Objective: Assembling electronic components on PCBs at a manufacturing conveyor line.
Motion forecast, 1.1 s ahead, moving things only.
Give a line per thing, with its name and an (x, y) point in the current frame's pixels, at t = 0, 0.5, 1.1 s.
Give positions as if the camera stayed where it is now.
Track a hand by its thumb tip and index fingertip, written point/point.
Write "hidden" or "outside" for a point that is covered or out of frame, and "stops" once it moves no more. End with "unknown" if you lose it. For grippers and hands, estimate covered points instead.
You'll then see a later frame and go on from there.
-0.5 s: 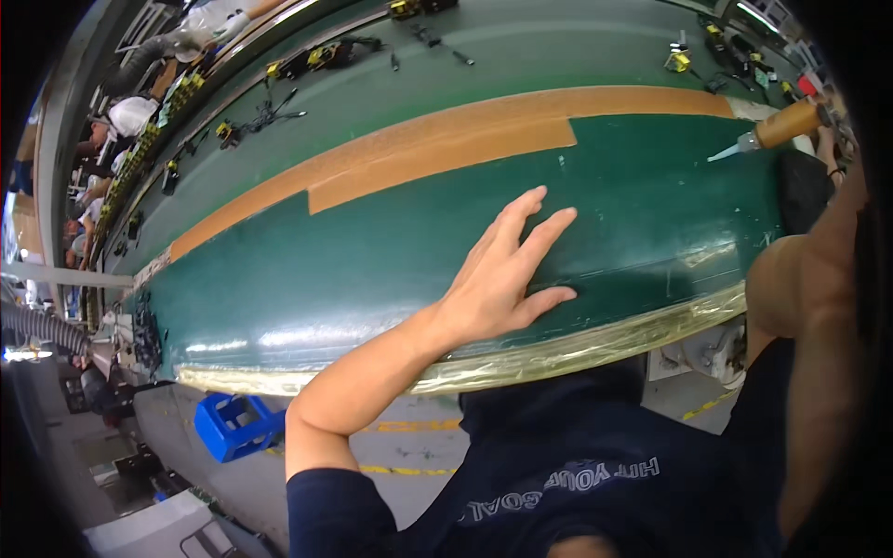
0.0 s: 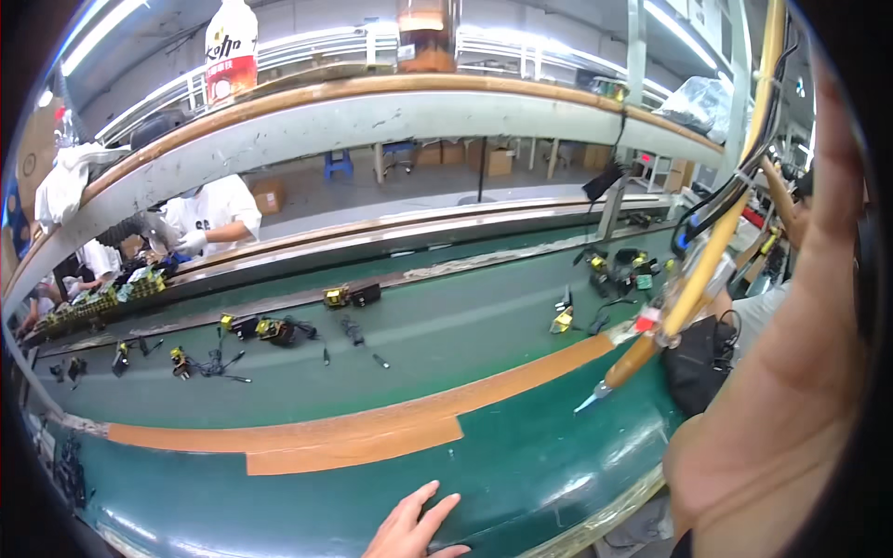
left hand: (464, 544)/(453, 497) (429, 554)/(421, 512) outside/(433, 528)
right hand: (624, 455)/(738, 367) (526, 520)/(570, 456) (466, 544)/(526, 501)

